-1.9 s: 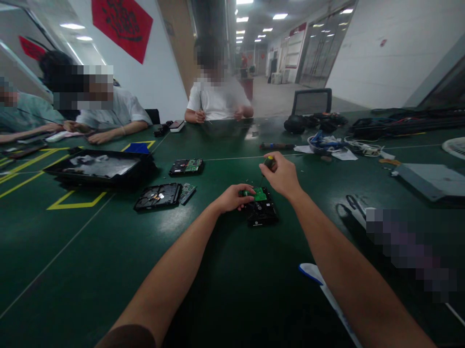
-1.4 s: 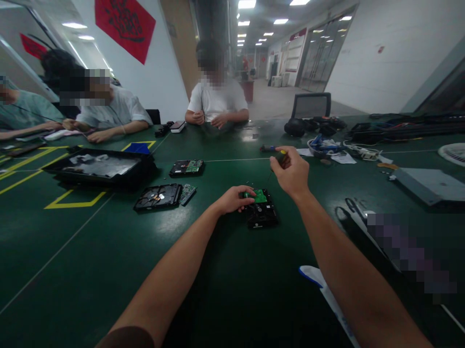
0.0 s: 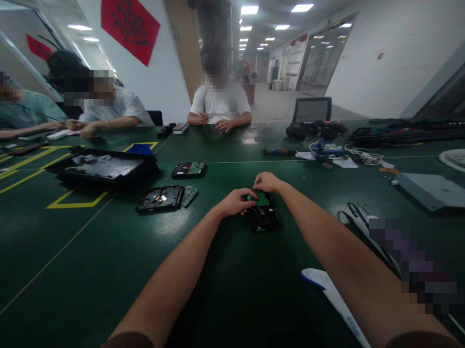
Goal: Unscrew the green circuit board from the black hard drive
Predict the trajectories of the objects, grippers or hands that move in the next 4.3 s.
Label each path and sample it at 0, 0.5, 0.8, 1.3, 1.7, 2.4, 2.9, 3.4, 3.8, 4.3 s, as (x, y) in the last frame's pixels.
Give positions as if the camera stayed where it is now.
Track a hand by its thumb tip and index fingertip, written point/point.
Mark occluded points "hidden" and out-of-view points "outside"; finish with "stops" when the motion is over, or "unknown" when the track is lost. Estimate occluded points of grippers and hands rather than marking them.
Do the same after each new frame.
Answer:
black hard drive with green circuit board: (263, 211) (263, 211) (263, 211) (263, 211) (263, 211) (263, 211) (263, 215) (247, 214) stops
yellow and black screwdriver: (262, 182) (266, 178) (272, 183) (270, 186) (269, 186) (273, 188) (279, 191) (287, 202) (272, 194) (282, 202)
left hand: (258, 204)/(259, 199) (256, 203)/(259, 199) (256, 204)/(259, 200) (255, 204)/(259, 199) (256, 203)/(258, 196) (280, 242)/(266, 213) (280, 240)/(260, 203) (231, 232)/(230, 201) (240, 227)/(234, 196) (232, 211)/(235, 199)
right hand: (254, 188)/(256, 186) (261, 183)/(261, 183) (267, 187)/(267, 188) (263, 189)/(263, 189) (264, 189)/(264, 189) (266, 190)/(266, 191) (272, 194)/(272, 195) (271, 203)/(272, 204) (255, 194)/(256, 193) (267, 204)/(266, 204)

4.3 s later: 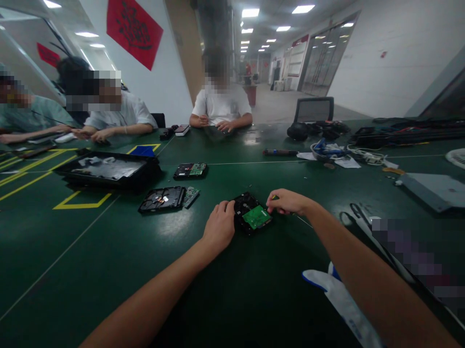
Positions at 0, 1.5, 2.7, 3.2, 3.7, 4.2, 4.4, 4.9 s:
yellow and black screwdriver: (283, 203) (275, 193) (264, 199) (263, 200) (262, 200) (265, 198) (269, 191) (280, 177)
left hand: (233, 212)/(236, 200) (258, 219)/(257, 198) (257, 222)/(258, 200) stops
right hand: (268, 205)/(267, 204) (268, 195)/(269, 198) (260, 203)/(260, 203) (258, 203)/(259, 203) (258, 204)/(258, 204) (260, 201)/(259, 202) (264, 193)/(263, 194) (274, 178)/(271, 169)

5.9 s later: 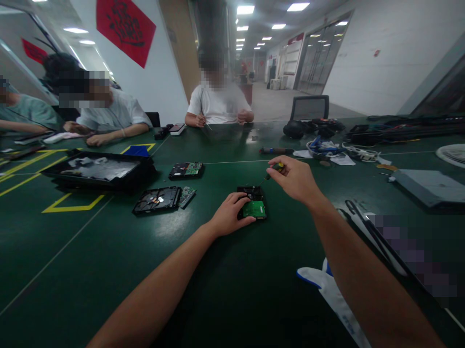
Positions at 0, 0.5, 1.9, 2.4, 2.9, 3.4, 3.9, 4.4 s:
yellow and black screwdriver: (275, 170) (266, 178) (262, 183) stops
right hand: (270, 170)/(269, 164) (263, 180)/(262, 177) (261, 184)/(258, 180) (261, 185)/(257, 181) (260, 186)/(257, 178) (262, 183)/(253, 172) (262, 183)/(258, 174) (264, 183)/(259, 175)

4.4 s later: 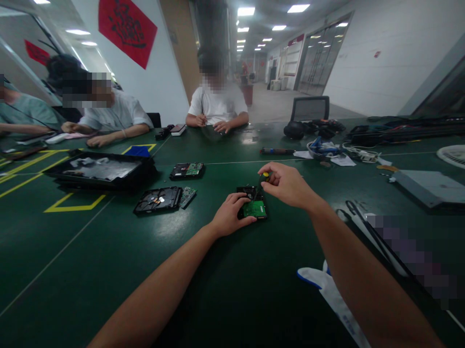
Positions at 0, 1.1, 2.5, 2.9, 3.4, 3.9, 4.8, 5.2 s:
right hand: (265, 184)/(259, 175) (266, 183)/(263, 177) (259, 178)/(250, 176) (256, 177)/(255, 179) (257, 176)/(256, 179) stops

